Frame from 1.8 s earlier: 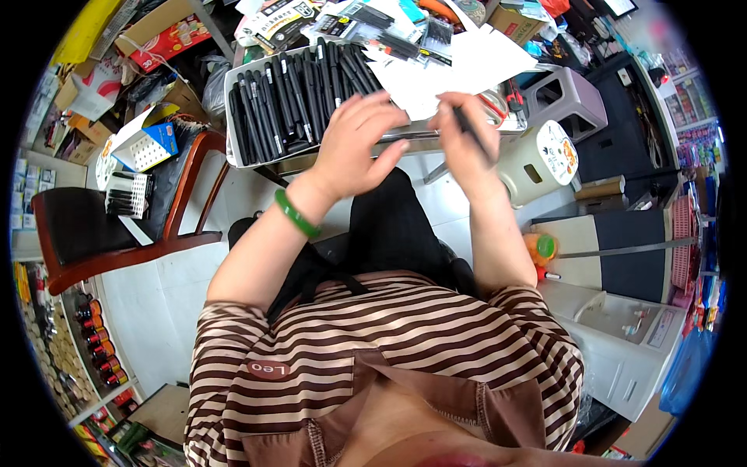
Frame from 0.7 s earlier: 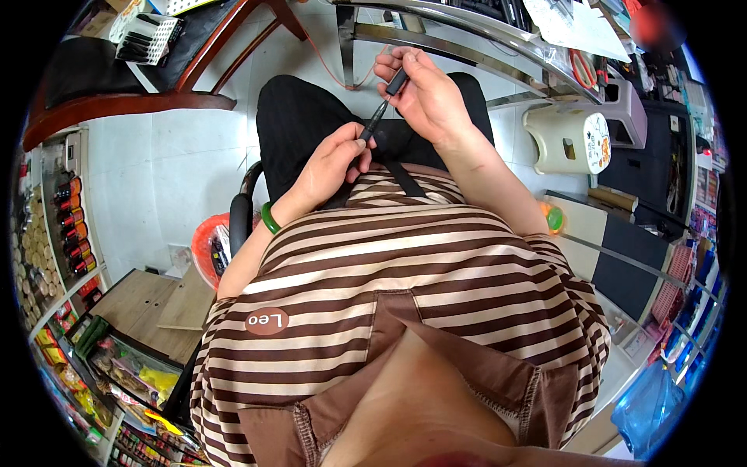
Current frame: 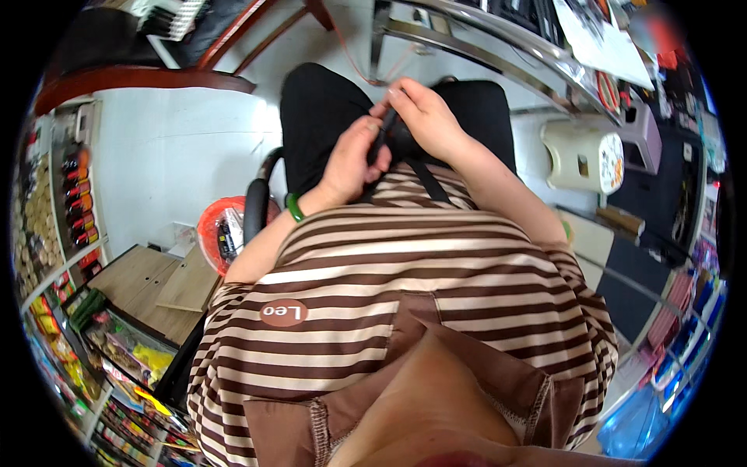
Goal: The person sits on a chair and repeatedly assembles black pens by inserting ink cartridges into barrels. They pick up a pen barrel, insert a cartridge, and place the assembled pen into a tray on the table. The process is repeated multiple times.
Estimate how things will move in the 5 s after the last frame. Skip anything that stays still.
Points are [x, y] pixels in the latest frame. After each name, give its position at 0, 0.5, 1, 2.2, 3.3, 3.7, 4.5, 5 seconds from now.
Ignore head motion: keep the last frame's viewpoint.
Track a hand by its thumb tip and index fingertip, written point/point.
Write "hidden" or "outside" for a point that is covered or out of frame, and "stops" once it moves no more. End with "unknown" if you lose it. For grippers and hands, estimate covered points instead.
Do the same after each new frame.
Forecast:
black pen: [381, 135] [378, 118] [243, 51] [176, 8] outside outside [182, 7] hidden
black pen cap: [389, 116] [294, 72] [218, 48] hidden hidden hidden hidden hidden
left hand: [372, 126]/[388, 130] [376, 118]/[386, 113] [226, 45]/[225, 39] [174, 4]/[162, 8] outside outside [193, 2]/[187, 5] [205, 15]/[204, 17]
right hand: [393, 92]/[385, 104] [379, 93]/[369, 97] [406, 105]/[408, 103] [402, 111]/[401, 115] [402, 110]/[402, 113] [401, 110]/[401, 113] [412, 119]/[407, 122] [406, 118]/[405, 121]

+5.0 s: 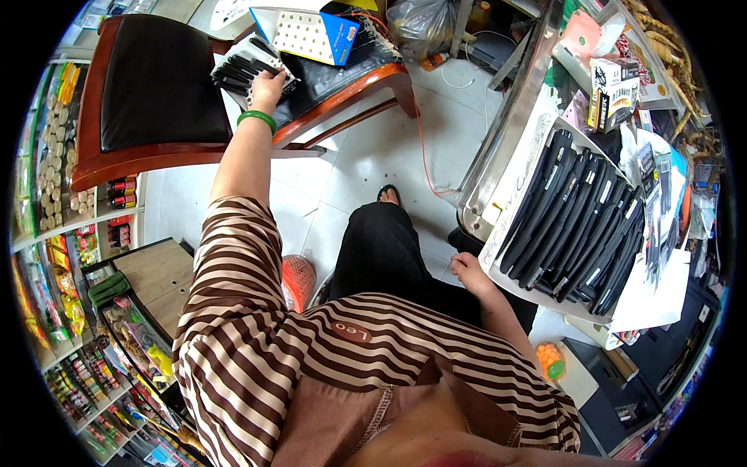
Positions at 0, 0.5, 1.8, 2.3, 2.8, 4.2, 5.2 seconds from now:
black pen (barrel): hidden hidden hidden hidden [565, 258] hidden [498, 357]
left hand: [285, 73]/[284, 73] [286, 74]/[283, 74] [413, 256]/[399, 250] [414, 311]/[390, 311] [414, 309]/[404, 302] [430, 322]/[426, 316] [425, 310]/[424, 312]
right hand: [455, 263]/[453, 262] [453, 262]/[451, 261] [452, 262]/[454, 258] [465, 303]/[466, 292] [554, 266]/[566, 241] [425, 332]/[434, 319] [509, 345]/[504, 326]

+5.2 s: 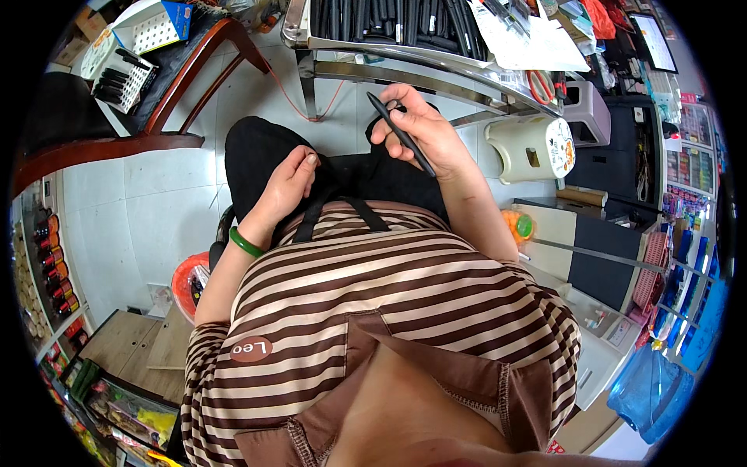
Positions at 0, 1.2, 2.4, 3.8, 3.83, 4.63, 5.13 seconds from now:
black pen (barrel): [402, 134] [545, 68] [519, 46] [534, 46] [534, 47] [534, 57] [552, 76]
black pen grip section: [377, 104] [517, 62] [496, 50] [513, 48] [513, 49] [515, 56] [534, 67]
left hand: [315, 158]/[319, 167] [454, 69]/[484, 59] [462, 73]/[485, 61] [482, 67]/[492, 59] [482, 68]/[491, 59] [481, 67]/[486, 61] [488, 70]/[499, 61]
right hand: [399, 111]/[380, 98] [526, 59]/[520, 57] [499, 47]/[500, 46] [512, 45]/[514, 49] [511, 45]/[513, 49] [512, 53]/[512, 57] [532, 64]/[532, 63]

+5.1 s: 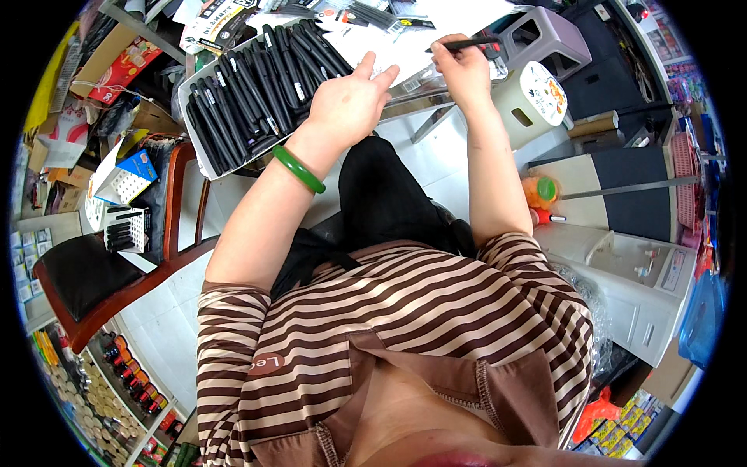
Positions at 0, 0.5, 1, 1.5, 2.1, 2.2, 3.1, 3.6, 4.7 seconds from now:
black pen (barrel): [462, 44] [380, 169] [290, 226] [277, 238] [267, 256] [268, 250] [266, 255] [268, 256] [291, 227]
black pen grip section: [438, 48] [333, 151] [258, 218] [248, 236] [241, 252] [240, 251] [240, 264] [239, 262] [198, 285]
black pen cap: hidden hidden [272, 256] [269, 270] [263, 284] [262, 281] [263, 291] [262, 289] [219, 301]
left hand: [382, 94]/[390, 75] [334, 150]/[359, 139] [258, 222]/[272, 202] [248, 240]/[259, 231] [240, 257]/[252, 249] [240, 254]/[250, 245] [239, 264]/[246, 253] [238, 263]/[246, 252] [185, 296]/[190, 282]
right hand: [433, 48]/[434, 45] [358, 170]/[337, 144] [321, 222]/[320, 243] [302, 240]/[313, 247] [289, 255]/[301, 264] [289, 256]/[300, 249] [286, 249]/[288, 246] [285, 241]/[288, 248] [302, 216]/[304, 215]

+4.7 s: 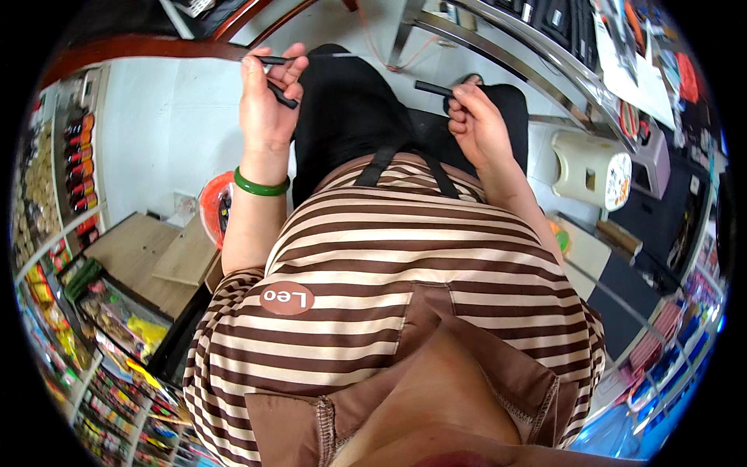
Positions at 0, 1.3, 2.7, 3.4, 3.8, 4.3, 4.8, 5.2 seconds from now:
black pen (barrel): [437, 90] [444, 97] [636, 72] [642, 146] [500, 127] [492, 94] [479, 82] [498, 86]
black pen grip section: [273, 61] [208, 117] [380, 91] hidden hidden hidden hidden hidden
black pen cap: [281, 96] [215, 150] [363, 120] [374, 124] [383, 127] [377, 129] [370, 130] hidden
clear packet of ink refills: hidden hidden [613, 36] [608, 70] [430, 73] [407, 98] [412, 112] [415, 119]
left hand: [245, 61]/[266, 51] [206, 116]/[215, 107] [382, 86]/[388, 89] [402, 102]/[414, 99] [398, 79]/[417, 81] [401, 84]/[407, 90] [401, 95]/[416, 100] [401, 106]/[417, 117]
right hand: [460, 91]/[459, 92] [464, 95]/[460, 91] [632, 75]/[636, 67] [665, 127]/[665, 116] [482, 124]/[484, 115] [460, 89]/[453, 78] [450, 74]/[448, 71] [477, 71]/[477, 61]

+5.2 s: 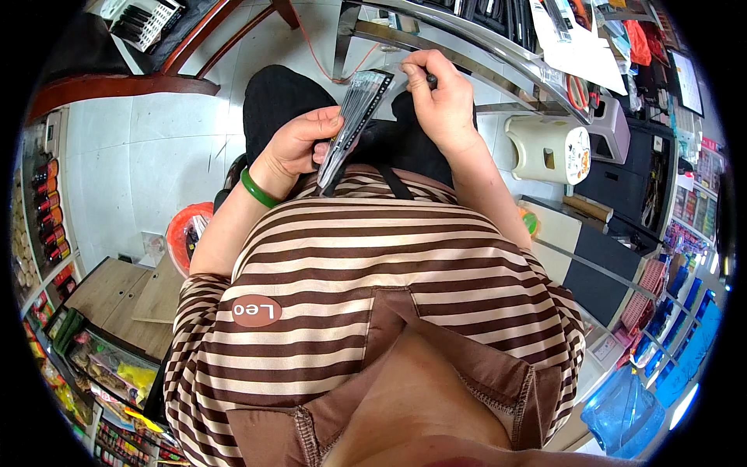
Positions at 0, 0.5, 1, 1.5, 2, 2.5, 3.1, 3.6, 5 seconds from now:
black pen (barrel): [431, 81] [432, 78] [439, 104] [428, 99] [460, 81] [464, 88] [527, 90] [438, 103] [562, 62]
clear packet of ink refills: [353, 128] [341, 138] [333, 136] [331, 143] [334, 137] [334, 138] [330, 138] [325, 135] outside
thin ink refill: hidden hidden hidden hidden [373, 113] [382, 107] [471, 102] hidden hidden
left hand: [338, 118]/[355, 125] [345, 134]/[335, 159] [331, 135]/[326, 161] [342, 131]/[330, 165] [327, 141]/[325, 167] [334, 133]/[325, 164] [320, 138]/[321, 164] [312, 130]/[320, 159] [348, 130]/[358, 140]
right hand: [408, 70]/[407, 60] [395, 76]/[394, 70] [412, 103]/[400, 101] [394, 106]/[390, 104] [420, 75]/[414, 80] [416, 81]/[416, 82] [537, 54]/[525, 55] [410, 106]/[396, 80] [578, 39]/[573, 40]

